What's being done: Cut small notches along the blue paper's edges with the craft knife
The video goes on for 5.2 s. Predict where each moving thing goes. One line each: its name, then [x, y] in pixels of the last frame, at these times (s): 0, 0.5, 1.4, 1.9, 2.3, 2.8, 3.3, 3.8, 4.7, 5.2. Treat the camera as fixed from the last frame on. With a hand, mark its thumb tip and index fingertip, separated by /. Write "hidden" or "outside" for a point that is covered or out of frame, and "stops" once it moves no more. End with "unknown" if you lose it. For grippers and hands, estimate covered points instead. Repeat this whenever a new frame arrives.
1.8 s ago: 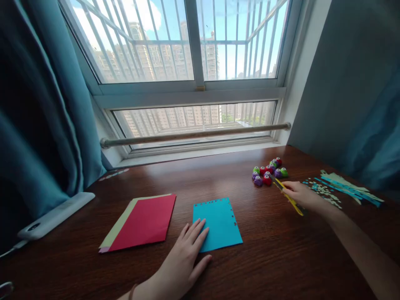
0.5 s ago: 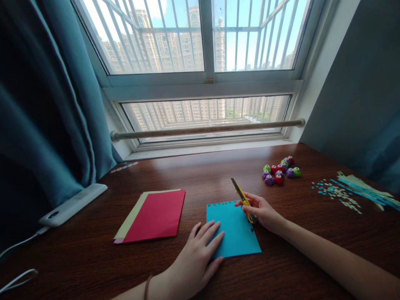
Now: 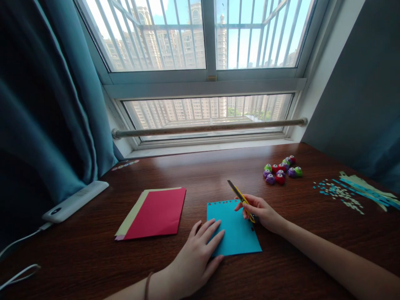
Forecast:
yellow craft knife: [241, 198] [242, 196] [244, 199] [244, 198] [244, 197] [243, 198] [243, 197] [243, 198] [228, 199] [226, 205]
left hand: [219, 255]/[228, 234] [219, 254]/[227, 233] [219, 254]/[227, 233] [218, 254]/[227, 233] [218, 255]/[227, 234] [219, 255]/[227, 233] [219, 255]/[227, 234] [219, 255]/[227, 232] [222, 253]/[221, 222] unknown
right hand: [243, 205]/[237, 201] [244, 204]/[240, 203] [244, 202]/[240, 206] [245, 201]/[242, 201] [245, 200]/[240, 199] [245, 201]/[239, 197] [244, 201]/[239, 197] [245, 199]/[240, 201] [230, 204]/[222, 198] [229, 210]/[221, 204]

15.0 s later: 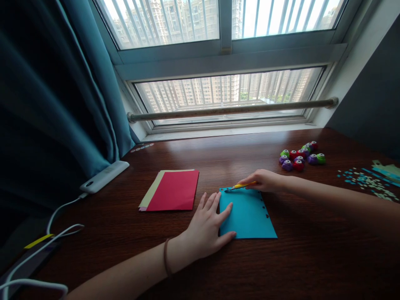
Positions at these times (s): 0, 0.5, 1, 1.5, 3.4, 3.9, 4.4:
yellow craft knife: [242, 185] [244, 186] [246, 186] [249, 186] hidden [278, 186] [289, 187]

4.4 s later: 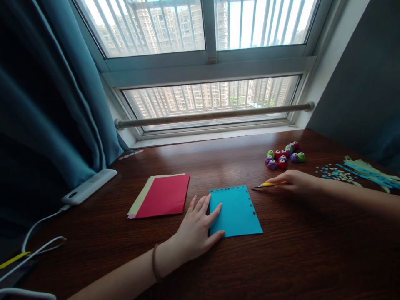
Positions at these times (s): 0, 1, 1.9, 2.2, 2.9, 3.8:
blue paper sheet: [234, 211] [234, 211] [234, 211] [234, 211] [225, 197] [213, 195]
left hand: [223, 232]/[223, 205] [222, 233]/[222, 206] [222, 233]/[223, 206] [222, 233]/[224, 206] [218, 217]/[208, 189] [208, 195]/[208, 193]
right hand: [276, 188]/[268, 183] [279, 182]/[279, 180] [233, 192]/[229, 187] [232, 193]/[233, 191] [232, 177]/[234, 179] [231, 180]/[231, 182]

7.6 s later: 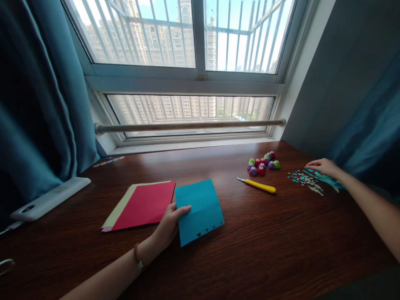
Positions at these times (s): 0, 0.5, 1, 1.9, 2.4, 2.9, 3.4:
blue paper sheet: [199, 211] [199, 211] [195, 201] [209, 208] [211, 209] [217, 210] [219, 217]
left hand: [194, 205]/[192, 200] [194, 206]/[192, 202] [191, 201]/[190, 197] [180, 196]/[186, 194] [195, 206]/[191, 214] [193, 206]/[186, 229] [208, 232]/[214, 213]

